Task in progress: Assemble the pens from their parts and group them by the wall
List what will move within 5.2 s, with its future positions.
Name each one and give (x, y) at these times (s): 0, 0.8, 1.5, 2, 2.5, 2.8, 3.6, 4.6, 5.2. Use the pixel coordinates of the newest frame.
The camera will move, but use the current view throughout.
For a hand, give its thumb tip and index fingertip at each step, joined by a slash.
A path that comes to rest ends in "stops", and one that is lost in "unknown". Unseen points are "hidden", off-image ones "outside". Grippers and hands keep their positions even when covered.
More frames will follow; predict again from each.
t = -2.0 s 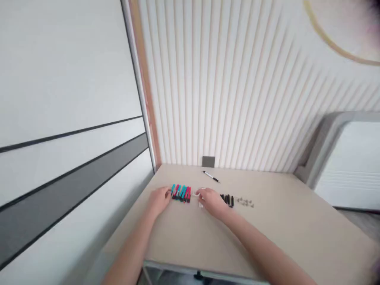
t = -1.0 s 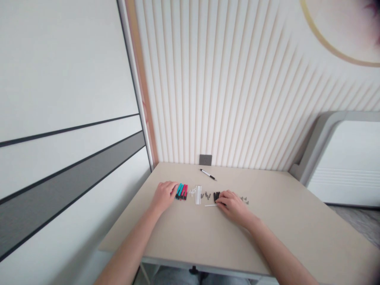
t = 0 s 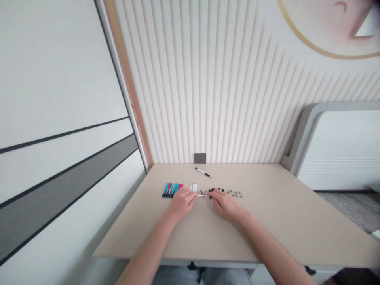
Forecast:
thin white ink refill: (202, 196) (192, 189) (195, 191) (195, 194) (195, 194) (197, 190) hidden hidden hidden
black pen grip section: (211, 196) (216, 199) (216, 200) (217, 199) (217, 201) (216, 202) (212, 202) (214, 196) (229, 183)
left hand: (197, 197)/(198, 198) (189, 191)/(191, 191) (196, 199)/(197, 198) (196, 202)/(195, 195) (195, 203)/(195, 198) (196, 202)/(197, 199) (204, 207)/(205, 202) (201, 202)/(201, 205) (201, 202)/(200, 205)
right hand: (214, 199)/(207, 198) (214, 199)/(210, 200) (214, 201)/(210, 202) (215, 200)/(210, 202) (214, 201)/(210, 202) (214, 201)/(209, 203) (210, 205)/(204, 197) (213, 197)/(207, 192) (225, 183)/(227, 181)

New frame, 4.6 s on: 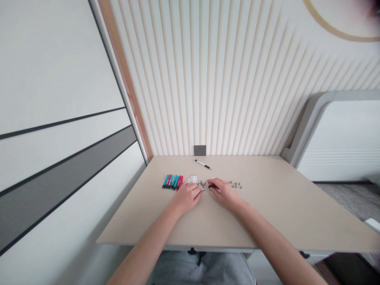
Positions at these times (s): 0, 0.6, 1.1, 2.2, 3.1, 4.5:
white pen barrel with black clip: (201, 163) (201, 163) (201, 163) (201, 163) (201, 163) (200, 181)
black pen grip section: (213, 187) (228, 174) (227, 176) (229, 185) (229, 185) hidden
black pen grip section: (208, 167) (208, 167) (208, 167) (208, 167) (208, 167) (211, 181)
left hand: (201, 193)/(200, 195) (201, 193)/(200, 196) (200, 193)/(200, 196) (199, 192)/(197, 194) (201, 189)/(201, 191) (194, 183)/(195, 183)
right hand: (212, 188)/(206, 183) (225, 174)/(227, 172) (227, 176)/(226, 171) (238, 175)/(234, 174) (233, 177)/(231, 179) (216, 180)/(213, 182)

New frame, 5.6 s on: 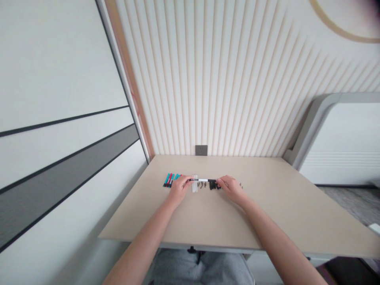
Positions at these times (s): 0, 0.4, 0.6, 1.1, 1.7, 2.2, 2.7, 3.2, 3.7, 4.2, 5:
white pen barrel with black clip: (200, 180) (200, 180) (200, 180) (201, 182) (199, 184) (193, 174) (198, 189) (197, 186) (181, 175) (176, 169) (161, 182)
thin white ink refill: hidden hidden hidden hidden (208, 187) (207, 189) (203, 200) stops
black pen grip section: (212, 180) (211, 180) (212, 180) (213, 185) (215, 187) (219, 190) (216, 194) (213, 198) hidden hidden hidden
left hand: (192, 182)/(194, 181) (192, 181)/(194, 181) (193, 182)/(195, 181) (193, 183)/(196, 182) (194, 185)/(197, 183) (187, 177)/(188, 176) (197, 189)/(197, 190) (194, 185)/(196, 185) (178, 173)/(177, 170) (173, 172)/(172, 171) (160, 184)/(159, 183)
right hand: (218, 180)/(218, 188) (218, 181)/(215, 185) (217, 182)/(215, 178) (216, 184)/(214, 185) (212, 188)/(210, 189) (216, 192)/(213, 194) (208, 198)/(205, 192) (211, 190)/(207, 191) (206, 189)/(204, 191) (204, 187)/(203, 189) (197, 186)/(197, 189)

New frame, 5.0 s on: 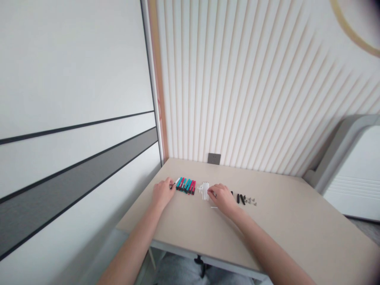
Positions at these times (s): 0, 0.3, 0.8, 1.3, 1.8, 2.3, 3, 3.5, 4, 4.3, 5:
thin white ink refill: (214, 207) (216, 207) (218, 206) (217, 202) (218, 203) (207, 184) (208, 190) (208, 190) hidden hidden hidden
black pen grip section: hidden (228, 207) (231, 208) (228, 205) (225, 204) (232, 205) (229, 206) (229, 206) (228, 205) (225, 204) (221, 203)
left hand: (173, 185)/(173, 184) (172, 185)/(173, 186) (174, 186)/(175, 186) (175, 180)/(177, 181) (216, 201)/(215, 205) (201, 190)/(203, 190) (206, 194)/(207, 192) (204, 196)/(206, 197) (212, 200)/(214, 198) (219, 208)/(216, 208) (216, 206)/(214, 206)
right hand: (209, 192)/(209, 195) (221, 209)/(221, 209) (226, 208)/(223, 209) (225, 205)/(222, 208) (224, 203)/(220, 204) (229, 203)/(224, 204) (226, 205)/(222, 207) (226, 206)/(221, 207) (224, 205)/(220, 205) (221, 206)/(217, 200) (223, 206)/(217, 197)

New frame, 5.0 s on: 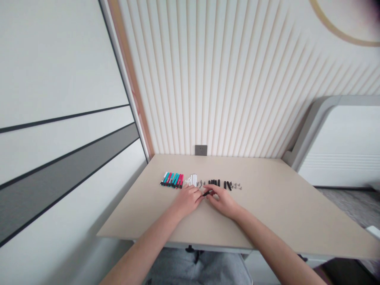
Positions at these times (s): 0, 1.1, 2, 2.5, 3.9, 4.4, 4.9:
left hand: (203, 197)/(202, 198) (203, 196)/(202, 197) (192, 184)/(194, 186) (193, 185)/(194, 187) (201, 193)/(200, 194) stops
right hand: (210, 196)/(203, 188) (212, 190)/(209, 183) (209, 202)/(201, 199) (210, 198)/(203, 194) (208, 192)/(205, 192) stops

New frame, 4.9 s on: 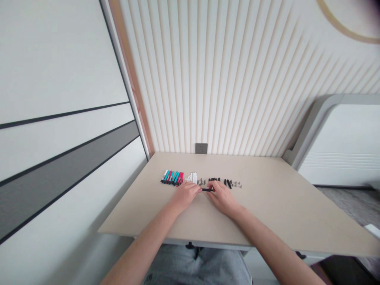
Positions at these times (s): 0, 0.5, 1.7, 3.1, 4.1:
black pen grip section: (208, 190) (215, 182) hidden hidden hidden
right hand: (209, 192)/(206, 187) (214, 184)/(213, 183) (231, 183)/(230, 185) (223, 186)/(221, 182) (217, 186)/(214, 182)

